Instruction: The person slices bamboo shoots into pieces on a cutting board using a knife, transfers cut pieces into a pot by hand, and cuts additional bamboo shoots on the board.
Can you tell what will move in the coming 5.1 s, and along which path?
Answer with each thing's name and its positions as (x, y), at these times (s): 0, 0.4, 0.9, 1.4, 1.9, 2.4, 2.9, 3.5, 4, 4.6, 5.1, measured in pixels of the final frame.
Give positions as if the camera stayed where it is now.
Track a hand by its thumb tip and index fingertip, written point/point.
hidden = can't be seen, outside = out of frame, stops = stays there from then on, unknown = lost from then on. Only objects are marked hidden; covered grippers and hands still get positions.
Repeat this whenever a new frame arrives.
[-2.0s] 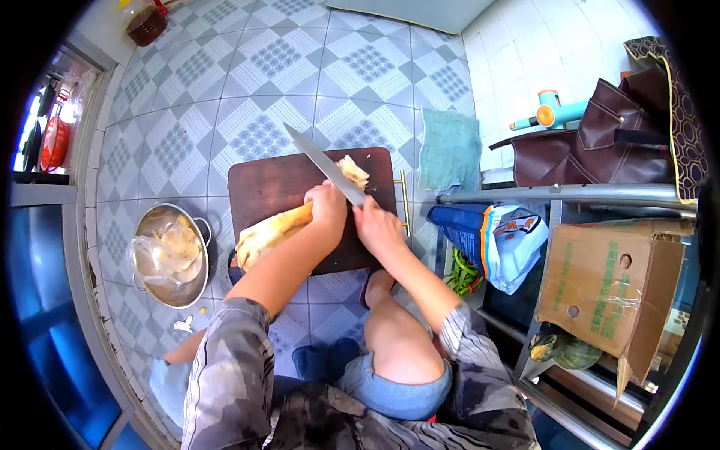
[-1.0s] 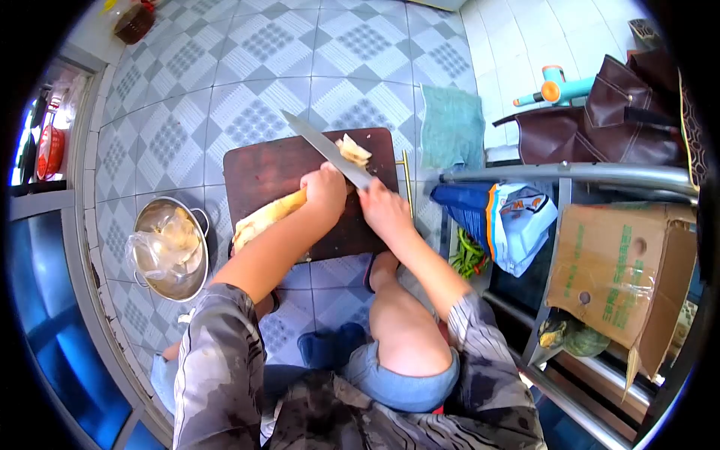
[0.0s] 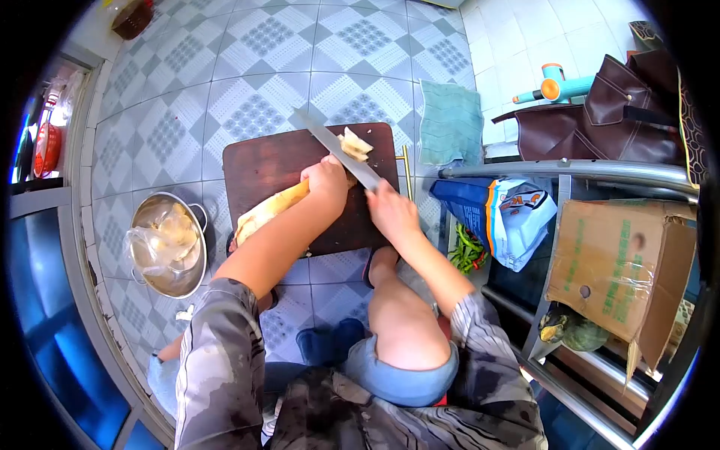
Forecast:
long kitchen knife: (345, 156) (370, 179) (361, 169) (365, 179) (324, 147) (330, 151) (332, 151) (333, 150) (333, 149) (339, 153) (334, 148)
long yellow bamboo shoot: (288, 198) (285, 202) (285, 205) (280, 210) (279, 209) (283, 211) (283, 213) (287, 215) (295, 215) stops
right hand: (370, 195)/(386, 192) (389, 219)/(406, 218) (385, 207)/(399, 205) (391, 217)/(402, 220) (350, 186)/(363, 187) (355, 188)/(370, 190) (358, 189)/(374, 191) (360, 189)/(374, 190) (357, 187)/(373, 187) (364, 192)/(380, 194) (360, 188)/(375, 187)

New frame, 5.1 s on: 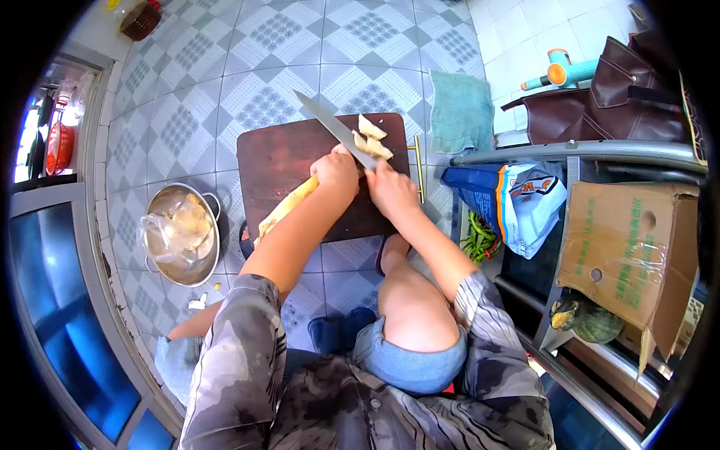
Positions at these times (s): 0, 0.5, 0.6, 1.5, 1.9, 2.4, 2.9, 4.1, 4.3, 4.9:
long kitchen knife: (343, 135) (380, 168) (381, 167) (455, 207) (518, 181) (535, 161) (528, 158) (449, 175) (430, 166) (372, 144)
long yellow bamboo shoot: (299, 195) (292, 224) (285, 209) (315, 232) (309, 227) (325, 236) stops
bunch of cut bamboo shoot pieces: (371, 138) (371, 138) (371, 138) (371, 138) (371, 138) (371, 141) (360, 148) (116, 218) (139, 233) (171, 224)
left hand: (344, 183)/(333, 151) (330, 168)/(321, 153) (321, 156)/(309, 138) (363, 231)/(363, 219) (376, 212)/(362, 199) (371, 166)/(386, 141) (365, 161)/(376, 151) (109, 232)/(105, 218) (138, 238)/(135, 234) (182, 230)/(155, 216)
right hand: (370, 174)/(384, 173) (402, 205)/(415, 207) (405, 200)/(415, 205) (507, 279)/(483, 273) (534, 259)/(522, 261) (549, 237)/(546, 246) (541, 235)/(543, 244) (495, 243)/(507, 252) (476, 227)/(493, 238) (424, 200)/(451, 211)

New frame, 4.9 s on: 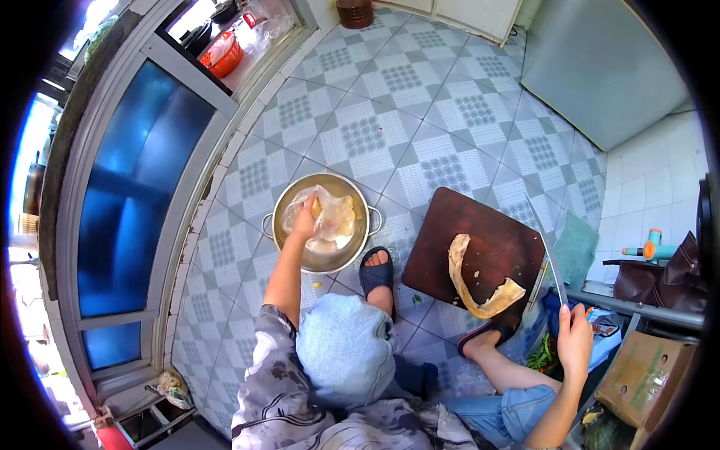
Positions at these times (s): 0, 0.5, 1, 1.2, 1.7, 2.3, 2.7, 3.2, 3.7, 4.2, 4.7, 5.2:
long kitchen knife: (551, 260) (569, 286) (620, 276) (611, 281) (597, 315) (632, 283) (662, 286) (687, 300) (651, 274) (595, 322) (580, 336) (563, 357)
long yellow bamboo shoot: (468, 303) (468, 303) (468, 303) (469, 303) (468, 301) (463, 295) (475, 283) (591, 263) (577, 240) (581, 257) (582, 280) (570, 284)
left hand: (331, 221)/(312, 191) (320, 179)/(322, 160) (503, 301)/(508, 275) (469, 290)/(468, 277) (481, 278)/(482, 269) (472, 320)/(475, 304) (484, 306)/(493, 296) (625, 341)/(639, 279) (607, 341)/(624, 255) (593, 368)/(611, 284) (591, 395)/(620, 299) (612, 359)/(605, 284)
right hand: (566, 307)/(572, 320) (574, 331)/(578, 340) (616, 330)/(610, 344) (599, 329)/(609, 334) (576, 365)/(586, 373) (597, 331)/(593, 335) (616, 341)/(613, 346) (635, 355)/(625, 359) (624, 338)/(627, 342) (613, 349)/(621, 362) (622, 342)/(627, 353) (599, 355)/(615, 366)

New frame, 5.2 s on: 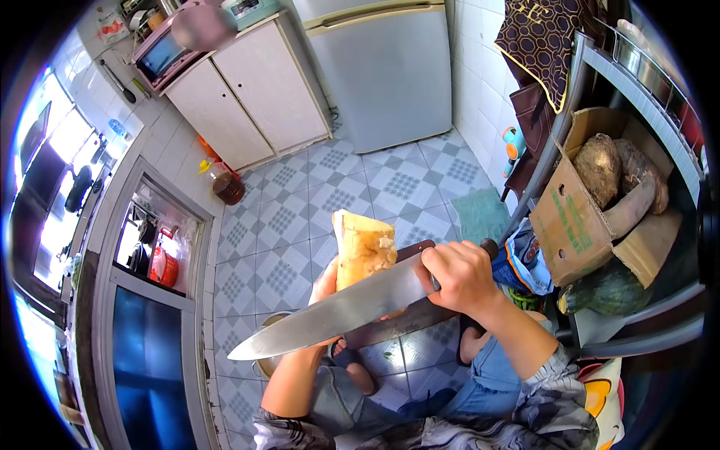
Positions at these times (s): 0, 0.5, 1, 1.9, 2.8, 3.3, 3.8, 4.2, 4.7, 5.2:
long kitchen knife: (358, 304) (353, 299) (362, 274) (362, 278) (359, 307) (358, 319) (359, 295) (385, 222) (390, 197) (435, 178)
long yellow bamboo shoot: (364, 264) (368, 264) (366, 294) (365, 300) (371, 272) (362, 276) (368, 268) (363, 292) (351, 294) (360, 297)
left hand: (361, 277)/(353, 248) (380, 316)/(363, 257) (378, 312)/(373, 266) (368, 319)/(371, 276) (365, 283)/(369, 254) (373, 294)/(359, 253) (376, 319)/(380, 278) (366, 300)/(366, 261) (332, 259)/(344, 247) (343, 237)/(359, 247)
right hand: (429, 277)/(435, 270) (434, 265)/(442, 264) (440, 253)/(449, 253) (437, 253)/(446, 253) (425, 276)/(433, 275) (423, 282)/(432, 281) (435, 263)/(443, 261) (450, 244)/(459, 243) (418, 257)/(427, 272) (457, 233)/(471, 250)

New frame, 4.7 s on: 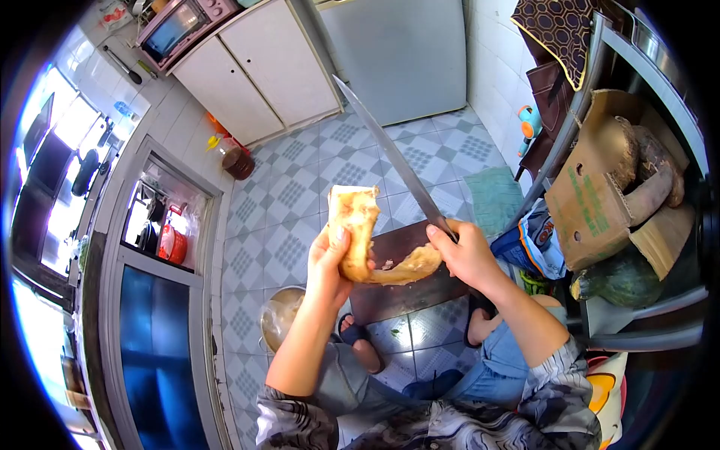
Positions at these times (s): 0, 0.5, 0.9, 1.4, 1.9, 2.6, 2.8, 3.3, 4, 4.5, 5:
long kitchen knife: (403, 166) (450, 149) (457, 171) (420, 277) (421, 291) (399, 274) (386, 306) (376, 315) (395, 247) (372, 326) (380, 317)
long yellow bamboo shoot: (360, 265) (369, 270) (410, 258) (399, 273) (392, 284) (387, 276) (375, 262) (354, 260) (393, 263) (366, 269) (367, 271)
left hand: (340, 228)/(354, 217) (353, 208)/(369, 219) (384, 232)/(399, 242) (372, 291)/(380, 295) (402, 318)/(411, 305) (406, 320)/(407, 293) (401, 306)/(392, 283) (382, 306)/(368, 283) (398, 339)/(411, 300) (394, 324)/(388, 294) (395, 333)/(392, 303)
right hand: (431, 230)/(439, 246) (472, 206)/(485, 226) (488, 220)/(505, 235) (446, 292)/(458, 294) (450, 302)/(462, 300) (436, 289)/(452, 288) (426, 314)/(437, 308) (428, 299)/(435, 297) (439, 271)/(452, 272) (428, 312)/(438, 307) (439, 299)/(444, 295)

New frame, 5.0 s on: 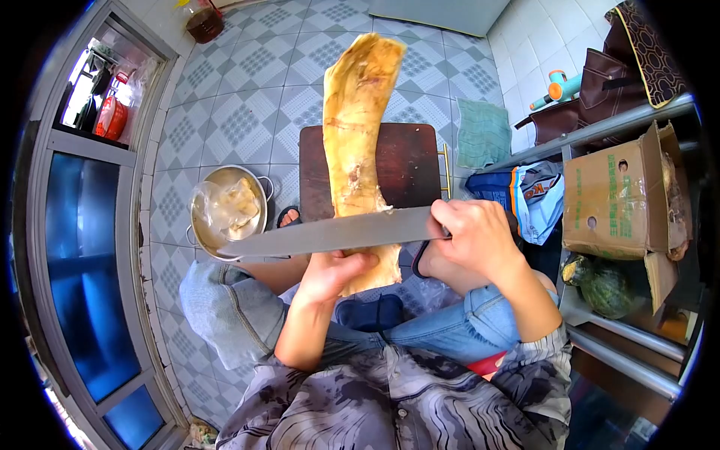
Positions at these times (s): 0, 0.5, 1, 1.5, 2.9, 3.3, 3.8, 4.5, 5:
long kitchen knife: (354, 232) (352, 240) (356, 206) (345, 208) (372, 151) (354, 199) (359, 182) (402, 133) (393, 200)
long yellow bamboo shoot: (352, 163) (359, 162) (339, 171) (346, 162) (372, 178) (367, 172) (368, 185) (299, 163) (222, 146)
left hand: (375, 260)/(375, 216) (369, 275)/(377, 223) (353, 266)/(362, 209) (362, 276)/(366, 216) (380, 294)/(386, 229) (374, 293)/(387, 232) (372, 288)/(379, 225) (317, 233)/(321, 195) (205, 197)/(243, 169)
right hand: (438, 228)/(448, 225) (439, 219)/(447, 219) (437, 202)/(446, 199) (432, 217)/(443, 213) (452, 182)/(463, 183) (442, 191)/(450, 191) (442, 178)/(453, 177) (441, 180)/(454, 187) (382, 224)/(389, 237)

